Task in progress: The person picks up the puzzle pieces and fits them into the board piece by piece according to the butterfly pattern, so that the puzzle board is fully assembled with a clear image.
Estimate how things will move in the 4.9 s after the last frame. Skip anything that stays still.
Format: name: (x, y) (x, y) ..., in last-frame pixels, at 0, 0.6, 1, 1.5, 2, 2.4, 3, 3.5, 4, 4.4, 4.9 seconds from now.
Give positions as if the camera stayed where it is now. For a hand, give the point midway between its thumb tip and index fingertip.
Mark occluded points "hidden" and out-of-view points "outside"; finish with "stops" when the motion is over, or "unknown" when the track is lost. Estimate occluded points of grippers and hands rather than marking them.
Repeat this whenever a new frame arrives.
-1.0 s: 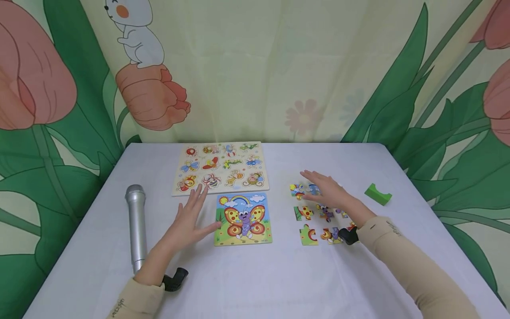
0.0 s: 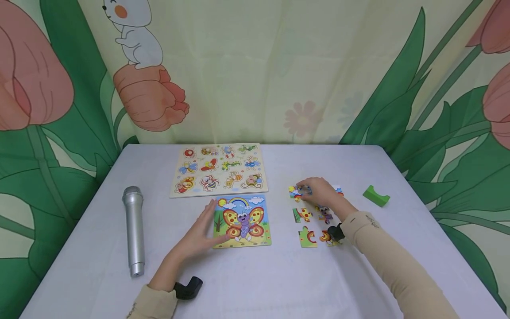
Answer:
sun corner puzzle piece: (296, 192) (292, 193) (270, 197) (248, 205) (233, 207) (226, 204) stops
right hand: (301, 192) (297, 193) (275, 197) (253, 208) (237, 209) (231, 208) (228, 208) (235, 204) (266, 192) (296, 186) (318, 187)

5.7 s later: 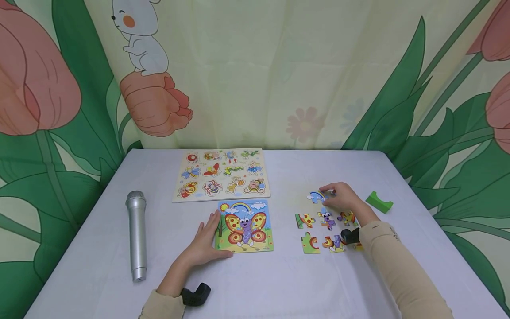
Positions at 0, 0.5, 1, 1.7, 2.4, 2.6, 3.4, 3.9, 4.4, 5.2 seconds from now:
rainbow puzzle piece: (316, 197) (313, 194) (296, 196) (261, 205) (242, 209) stops
right hand: (324, 197) (322, 196) (304, 199) (268, 208) (247, 212) (246, 213) (245, 215) (245, 215) (249, 203) (292, 187)

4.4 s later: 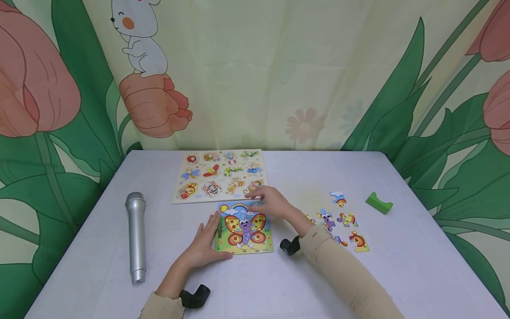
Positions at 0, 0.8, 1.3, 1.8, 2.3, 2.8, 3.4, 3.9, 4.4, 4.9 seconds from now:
cloud corner puzzle piece: (338, 198) (338, 198) (338, 198) (338, 198) (338, 198) (338, 198) (339, 198) (329, 197) (307, 196) (281, 200)
right hand: (249, 204) (292, 188) (321, 186) (339, 192) (345, 197) (344, 198) (343, 199) (333, 199) (311, 198) (285, 202)

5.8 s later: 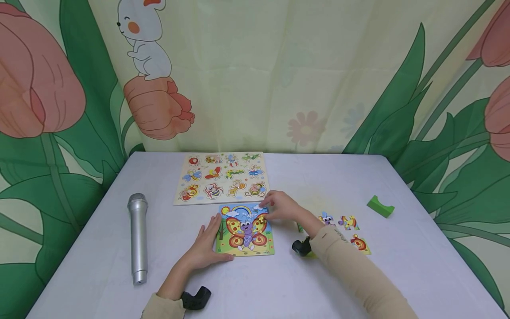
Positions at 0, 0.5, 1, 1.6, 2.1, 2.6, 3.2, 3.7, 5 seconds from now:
right hand: (264, 214) (262, 216) (261, 217) (261, 217) (261, 215) (268, 211) (286, 210) (304, 218) (307, 226)

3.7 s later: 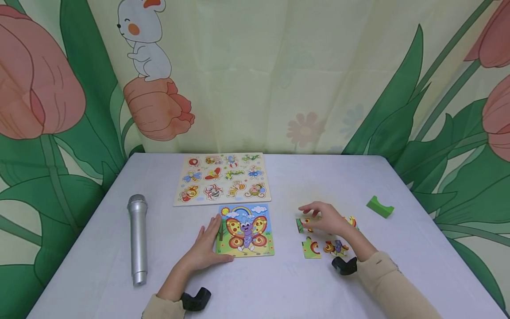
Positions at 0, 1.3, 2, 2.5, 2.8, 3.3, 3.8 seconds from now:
tree and wing puzzle piece: (304, 224) (304, 223) (286, 220) (264, 223) (253, 224) (233, 227) (229, 227)
right hand: (304, 218) (306, 226) (289, 224) (266, 228) (252, 229) (237, 231) (233, 233)

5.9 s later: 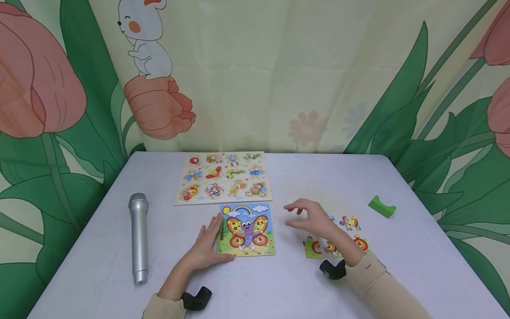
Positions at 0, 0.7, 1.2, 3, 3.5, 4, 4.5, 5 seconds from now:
purple butterfly face puzzle piece: (331, 219) (331, 219) (329, 222) (281, 223) (256, 225) (248, 227) stops
right hand: (287, 217) (325, 221) (334, 223) (285, 225) (261, 226) (250, 230) stops

